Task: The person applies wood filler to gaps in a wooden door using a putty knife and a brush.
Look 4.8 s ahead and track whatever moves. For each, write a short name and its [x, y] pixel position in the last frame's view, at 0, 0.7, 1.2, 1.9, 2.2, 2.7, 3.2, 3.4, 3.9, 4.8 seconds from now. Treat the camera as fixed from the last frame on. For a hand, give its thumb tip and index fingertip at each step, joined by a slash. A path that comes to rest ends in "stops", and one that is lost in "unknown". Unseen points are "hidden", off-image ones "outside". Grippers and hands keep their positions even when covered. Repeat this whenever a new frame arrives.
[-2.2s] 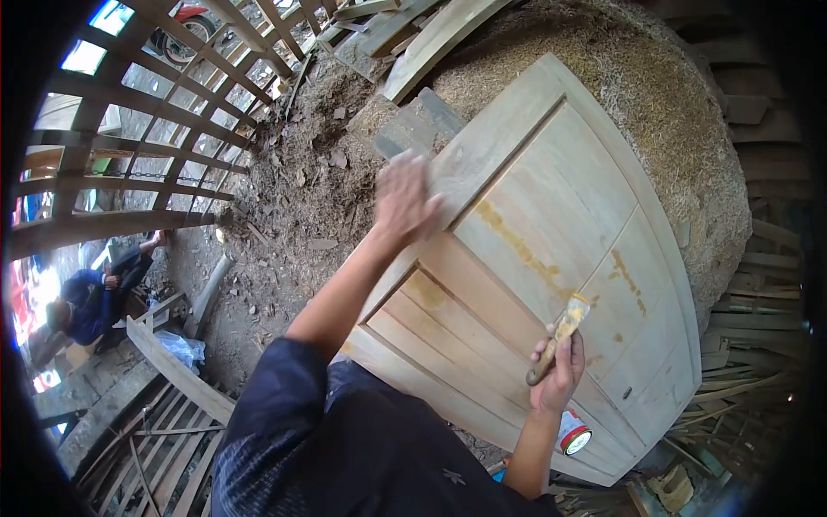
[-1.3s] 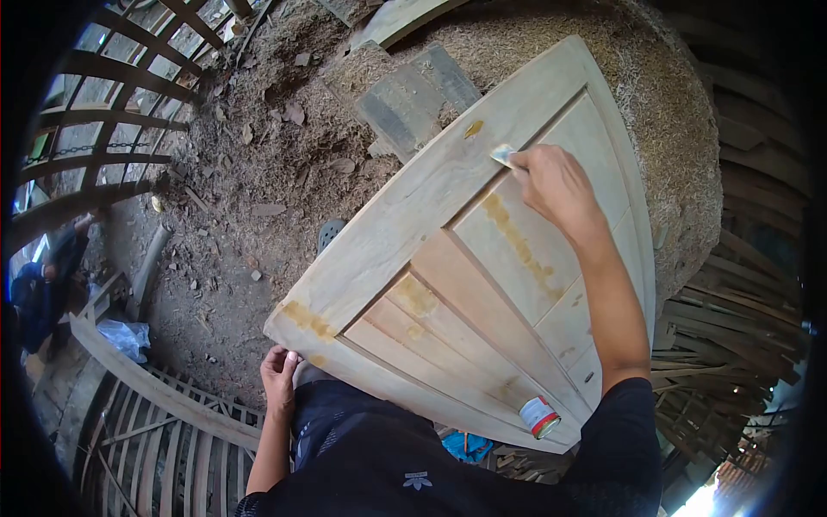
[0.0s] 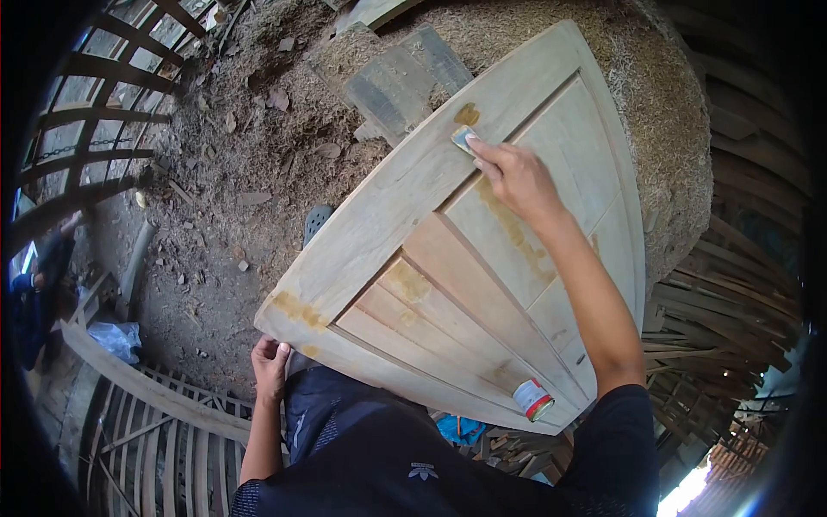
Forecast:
wooden-handled putty knife: [470, 145] [471, 139] [495, 162] [502, 127] [460, 168] [452, 173] [499, 128] [451, 199] [567, 146] [563, 129]
right hand: [487, 166]/[478, 152] [468, 143]/[467, 141] [491, 181]/[486, 171] [490, 147]/[490, 137] [471, 185]/[467, 169] [460, 156]/[463, 142] [481, 146]/[482, 139] [463, 206]/[453, 188] [572, 166]/[570, 144] [571, 141]/[567, 123]

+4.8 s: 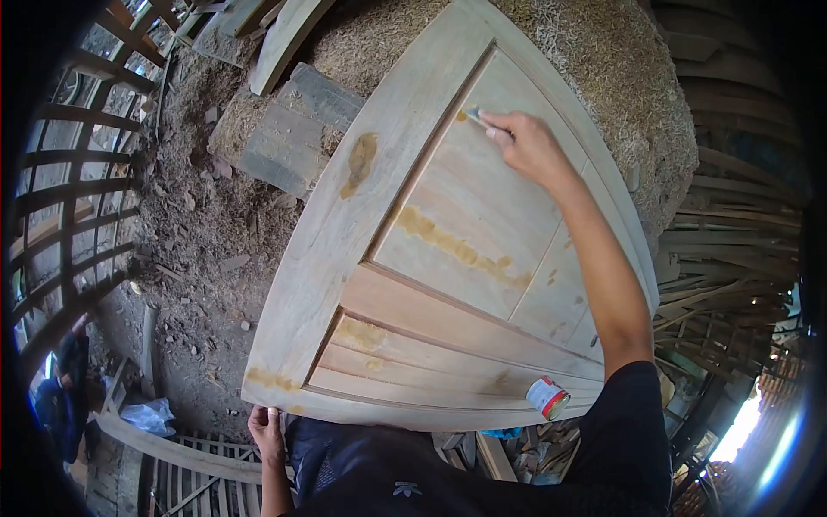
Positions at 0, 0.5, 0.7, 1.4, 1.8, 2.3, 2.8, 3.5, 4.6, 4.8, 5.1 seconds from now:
wooden-handled putty knife: [482, 120] [480, 157] [486, 142] [503, 156] [509, 170] [497, 160] [529, 158] [493, 152] [535, 166] [502, 139] [518, 156]
right hand: [495, 131]/[485, 112] [485, 157]/[481, 146] [505, 153]/[494, 144] [511, 160]/[504, 153] [516, 186]/[514, 186] [501, 161]/[498, 146] [532, 152]/[518, 147] [500, 169]/[495, 155] [546, 169]/[536, 160] [517, 150]/[504, 142] [519, 175]/[511, 164]

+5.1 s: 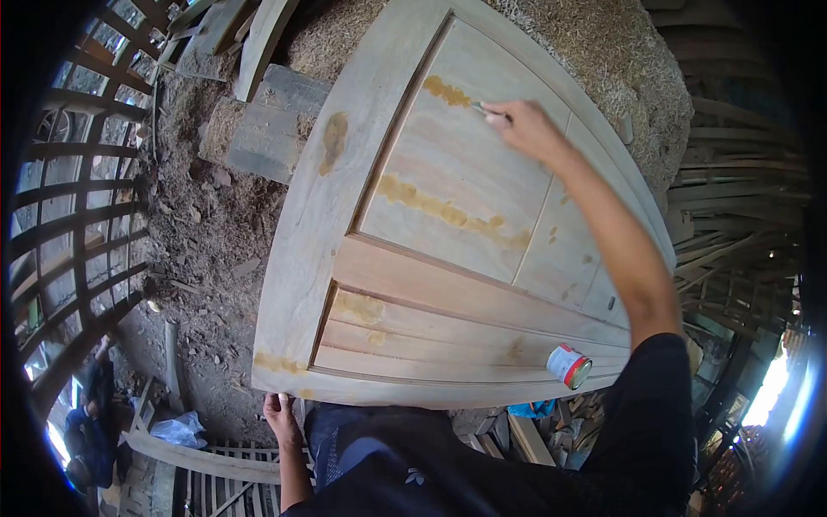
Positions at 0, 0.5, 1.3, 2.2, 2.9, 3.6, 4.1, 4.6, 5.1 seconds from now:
wooden-handled putty knife: [490, 112] [495, 137] [483, 111] [497, 130] [504, 150] [530, 153] [541, 311] [618, 406] [597, 424]
left hand: [283, 393]/[284, 385] [282, 394]/[284, 386] [282, 393]/[284, 386] [283, 393]/[286, 385] [281, 392]/[284, 385] [280, 393]/[286, 388] [278, 393]/[286, 394] [370, 429]/[323, 411] [574, 400]/[604, 371]
right hand: [494, 130]/[485, 122] [504, 149]/[506, 151] [493, 115]/[481, 109] [500, 140]/[497, 131] [503, 157]/[498, 140] [527, 152]/[522, 143] [541, 303]/[523, 282] [632, 401]/[627, 388] [603, 424]/[600, 415]

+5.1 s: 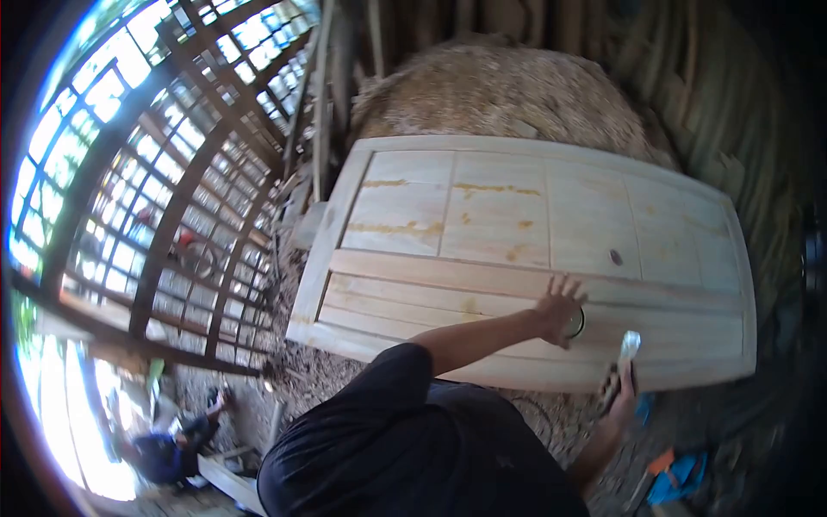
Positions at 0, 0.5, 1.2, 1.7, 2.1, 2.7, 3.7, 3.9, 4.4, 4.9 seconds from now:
wooden-handled putty knife: [620, 370] [611, 339] [570, 323] [587, 330] [583, 331] [582, 333] [586, 350] [571, 340] [449, 296] [335, 263]
round metal can lid: [575, 323] [538, 284] [395, 355] [411, 351] [430, 347] [498, 334] [573, 322] [562, 319] stops
left hand: [564, 348]/[582, 294] [556, 298]/[549, 281] [403, 348]/[391, 335] [419, 345]/[406, 330] [443, 342]/[427, 323] [519, 354]/[497, 312] [573, 344]/[581, 301] [548, 354]/[552, 302] [342, 335]/[337, 327] [270, 294]/[271, 294]
right hand: [628, 364]/[620, 356] [603, 340]/[600, 332] [581, 318]/[581, 320] [592, 333]/[589, 334] [587, 339]/[588, 327] [586, 337]/[588, 326] [597, 339]/[585, 335] [581, 330]/[566, 329] [451, 286]/[447, 279] [336, 261]/[336, 257]

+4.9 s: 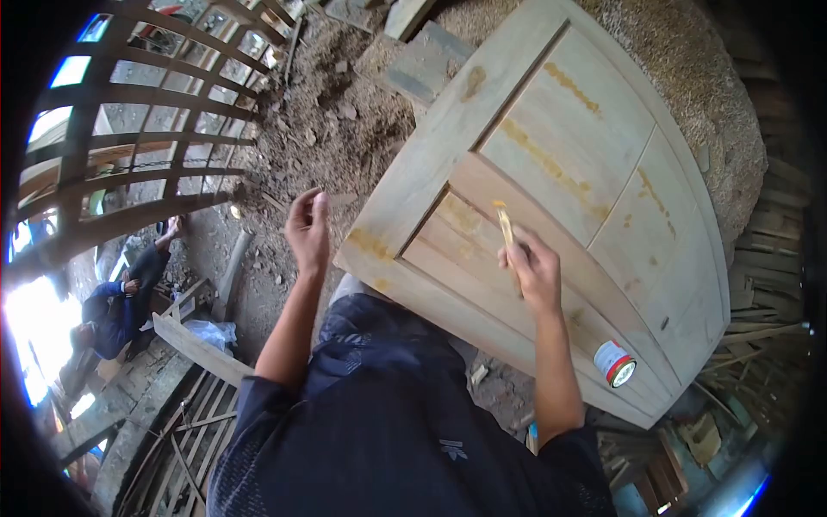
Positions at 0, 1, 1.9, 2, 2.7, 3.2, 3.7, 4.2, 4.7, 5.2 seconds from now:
wooden-handled putty knife: [509, 242] [462, 173] [467, 164] [468, 162] [455, 197] [463, 147] [462, 153] [584, 76] outside [547, 3]
left hand: [322, 198]/[320, 192] [300, 264]/[302, 258] [301, 268]/[303, 263] [299, 266]/[301, 261] [305, 260]/[306, 255] [306, 260]/[308, 258] [308, 231]/[308, 225] [399, 169]/[379, 148] [384, 186]/[379, 183] [387, 184]/[380, 182]
right hand: [516, 246]/[511, 227] [473, 191]/[467, 183] [482, 181]/[471, 168] [482, 179]/[471, 167] [460, 197]/[461, 193] [474, 163]/[464, 149] [465, 164]/[465, 162] [574, 71]/[568, 61] [561, 5]/outside [562, 3]/[550, 0]

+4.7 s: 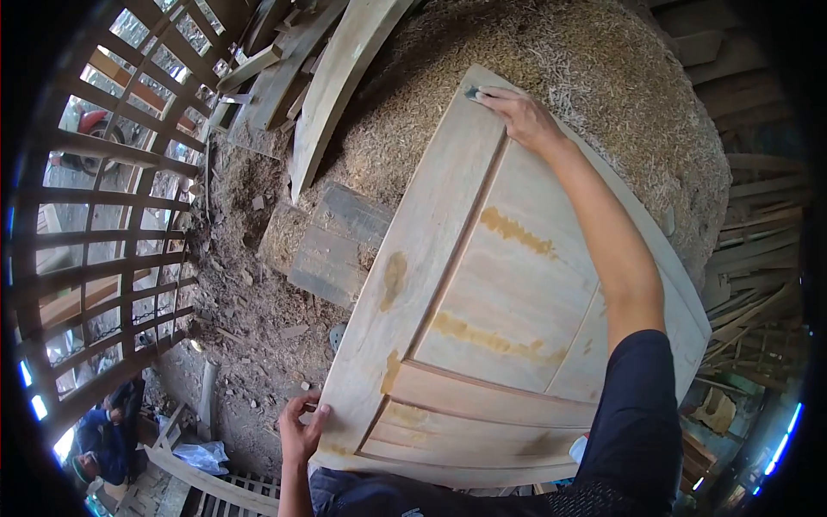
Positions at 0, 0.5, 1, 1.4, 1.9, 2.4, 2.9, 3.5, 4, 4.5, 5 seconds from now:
wooden-handled putty knife: [481, 97] [478, 117] [478, 95] [475, 108] [477, 96] [473, 108] [502, 106] [488, 91] [478, 109] [487, 77] [508, 116]
right hand: [496, 108]/[484, 95] [500, 115]/[482, 109] [495, 108]/[481, 98] [484, 114]/[476, 107] [494, 107]/[480, 99] [486, 106]/[481, 97] [508, 94]/[495, 88] [497, 104]/[490, 90] [497, 104]/[485, 103] [505, 83]/[492, 78] [522, 124]/[509, 114]

